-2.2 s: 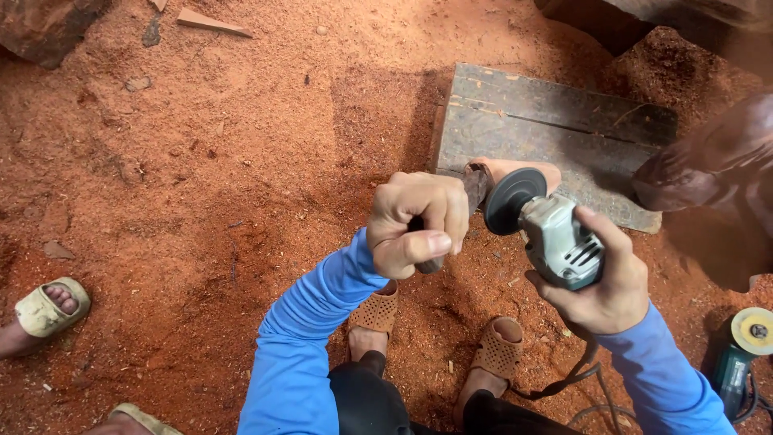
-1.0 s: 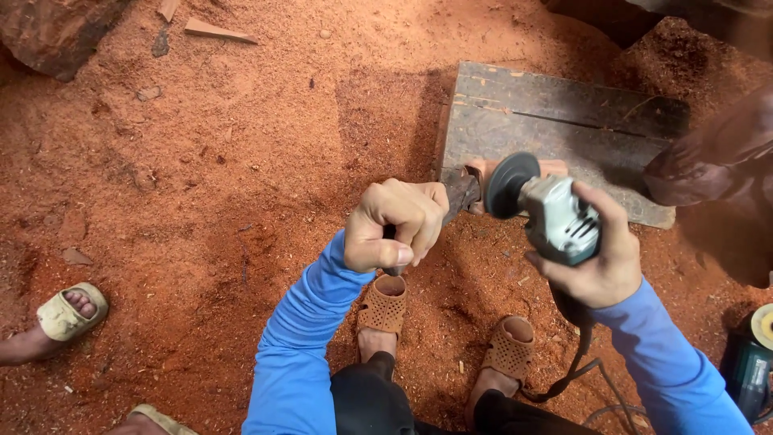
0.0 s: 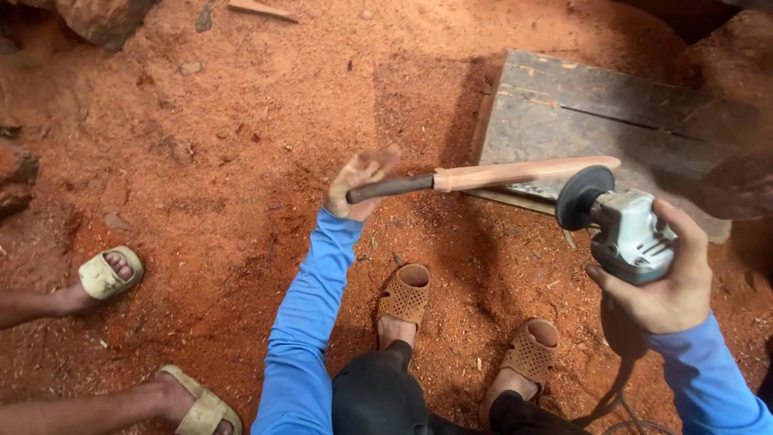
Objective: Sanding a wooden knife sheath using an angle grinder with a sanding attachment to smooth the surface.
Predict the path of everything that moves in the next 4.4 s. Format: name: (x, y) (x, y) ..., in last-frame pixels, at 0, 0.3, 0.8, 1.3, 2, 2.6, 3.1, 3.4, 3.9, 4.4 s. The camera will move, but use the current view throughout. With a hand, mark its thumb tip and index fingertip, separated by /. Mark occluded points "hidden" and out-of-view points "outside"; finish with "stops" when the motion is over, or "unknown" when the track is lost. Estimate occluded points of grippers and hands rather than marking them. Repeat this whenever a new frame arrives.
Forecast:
knife in a wooden sheath: (486, 176) (493, 192) (500, 191) (492, 198) (509, 203) (508, 206) (514, 209) (512, 211) (513, 216) (514, 220)
teal and silver angle grinder with black disc: (632, 239) (599, 255) (522, 256) (567, 215) (592, 241) (579, 266) (581, 283) (569, 288) (588, 290) (588, 281)
left hand: (367, 178)/(374, 155) (407, 225)/(413, 222) (419, 241)/(424, 223) (416, 244)/(429, 210) (424, 246)/(443, 208) (422, 247)/(453, 212) (413, 239)/(423, 220) (415, 244)/(433, 217) (412, 239)/(439, 212) (439, 235)/(451, 219)
right hand: (593, 270)/(663, 206) (583, 292)/(614, 229) (526, 293)/(526, 232) (547, 247)/(586, 185) (566, 270)/(617, 209) (561, 303)/(597, 237) (571, 324)/(595, 261) (558, 329)/(581, 265) (579, 329)/(608, 267) (576, 318)/(606, 248)

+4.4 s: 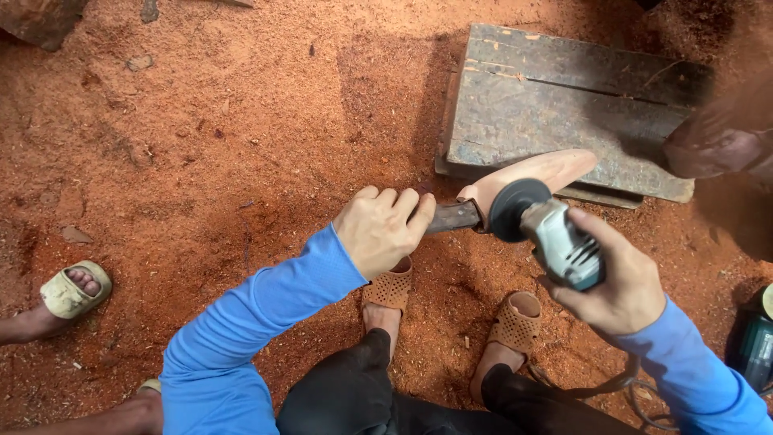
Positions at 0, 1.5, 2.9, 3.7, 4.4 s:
knife in a wooden sheath: (489, 192) (486, 187) (468, 183) stops
teal and silver angle grinder with black disc: (565, 247) (571, 210) (519, 225) (522, 212) (527, 219)
left hand: (416, 215)/(427, 197) (393, 216)/(414, 186) (393, 200)/(393, 192) (395, 193)/(396, 188) (388, 208)/(389, 195)
right hand: (556, 284)/(579, 212) (552, 252)/(583, 173) (510, 255)/(519, 192) (514, 248)/(527, 179) (515, 255)/(532, 187)

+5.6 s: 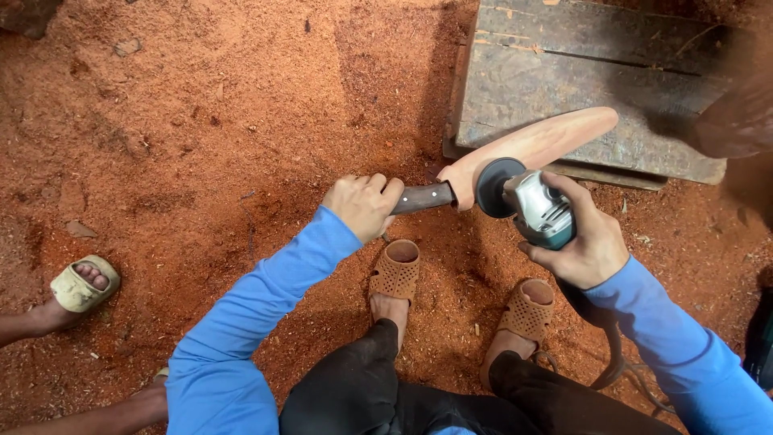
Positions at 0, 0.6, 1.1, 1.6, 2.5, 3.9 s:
knife in a wooden sheath: (478, 167) (482, 170) (483, 167) (484, 161) (482, 143) (484, 136)
teal and silver angle grinder with black disc: (542, 211) (566, 199) (582, 186) (574, 177) (536, 176) (518, 170)
left hand: (395, 211)/(394, 185) (395, 214)/(387, 194) (388, 219)/(387, 203) (401, 220)/(396, 210) (412, 214)/(397, 221) (409, 206)/(412, 208)
right hand: (521, 246)/(548, 172) (544, 236)/(576, 165) (555, 221)/(596, 150) (536, 208)/(585, 131) (521, 215)/(547, 143) (504, 206)/(527, 135)

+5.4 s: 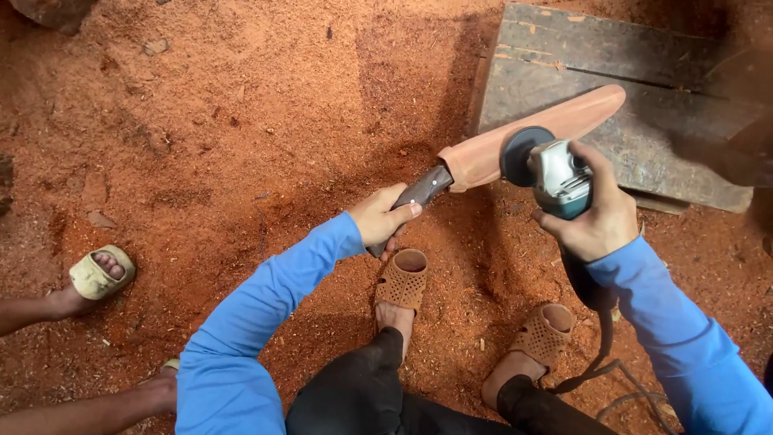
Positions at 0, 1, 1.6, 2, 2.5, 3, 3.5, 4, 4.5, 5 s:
teal and silver angle grinder with black disc: (562, 181) (533, 207) (541, 199) (533, 207) (547, 198) (581, 181) (543, 192) (551, 188) (555, 183) (529, 191)
left hand: (416, 208)/(412, 216) (414, 203)/(416, 203) (412, 200)/(419, 199) (413, 203)/(422, 207) (418, 202)/(424, 204) (422, 205)/(419, 207) (418, 195)/(414, 214) (418, 195)/(429, 212) (418, 201)/(417, 211) (423, 210)/(421, 222)
right hand: (535, 214)/(576, 142) (520, 242)/(543, 173) (524, 232)/(550, 162) (520, 237)/(546, 173) (529, 232)/(558, 167) (557, 217)/(595, 146) (532, 230)/(555, 157) (533, 222)/(560, 153) (535, 220)/(565, 149) (522, 224)/(537, 157)

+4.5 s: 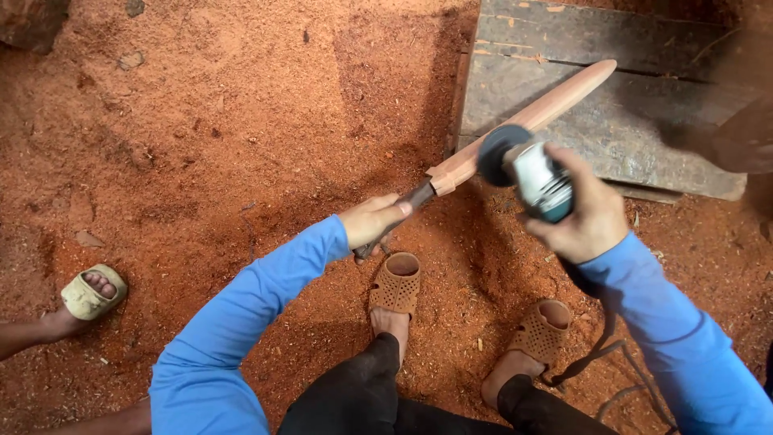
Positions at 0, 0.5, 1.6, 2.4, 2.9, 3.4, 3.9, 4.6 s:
knife in a wooden sheath: (478, 152) (480, 151) (473, 144) (471, 143) (468, 136) (446, 162) stops
teal and silver angle grinder with black disc: (542, 184) (517, 192) (514, 175) (520, 168) (496, 178) (582, 128) (552, 138) (537, 142)
left hand: (406, 206)/(406, 215) (410, 215)/(409, 227) (399, 214)/(398, 208) (378, 215)/(384, 187) (376, 215)/(381, 200) (356, 229)/(359, 214) (357, 221)/(356, 207) (357, 216)/(353, 191)
right hand: (525, 222)/(551, 149) (511, 226)/(523, 157) (510, 211)/(520, 139) (512, 204)/(526, 136) (487, 212)/(496, 144) (548, 161)/(598, 87) (527, 173)/(560, 98) (525, 184)/(543, 107)

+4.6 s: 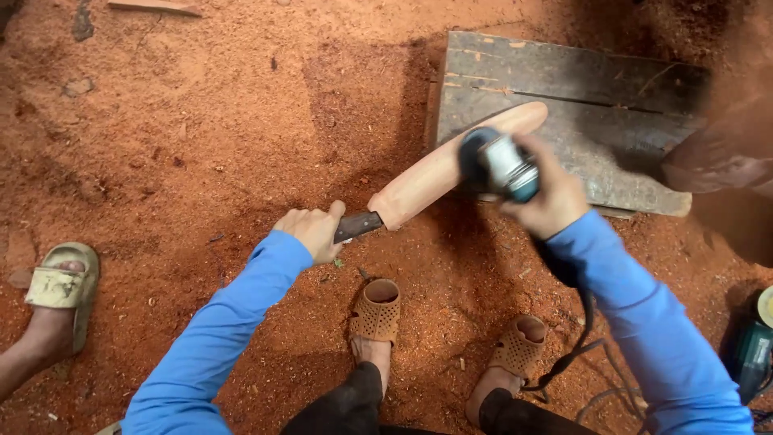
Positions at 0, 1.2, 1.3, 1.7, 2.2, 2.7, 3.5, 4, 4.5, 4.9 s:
teal and silver angle grinder with black disc: (512, 170) (470, 208) (485, 197) (536, 163) (564, 149) (476, 221) (467, 223) (570, 141) (513, 176) (517, 181)
left hand: (337, 245)/(331, 219) (370, 229)/(382, 186) (368, 230)/(381, 186) (368, 237)/(378, 190) (368, 238)/(379, 190) (370, 239)/(377, 190) (370, 236)/(377, 190) (374, 236)/(379, 194) (374, 236)/(379, 207) (367, 236)/(381, 217)
right hand: (503, 210)/(516, 138) (464, 242)/(467, 174) (481, 230)/(483, 166) (506, 193)/(539, 120) (534, 182)/(571, 112) (476, 255)/(474, 183) (468, 259)/(465, 186) (537, 166)/(585, 97) (498, 214)/(520, 139) (493, 214)/(520, 143)

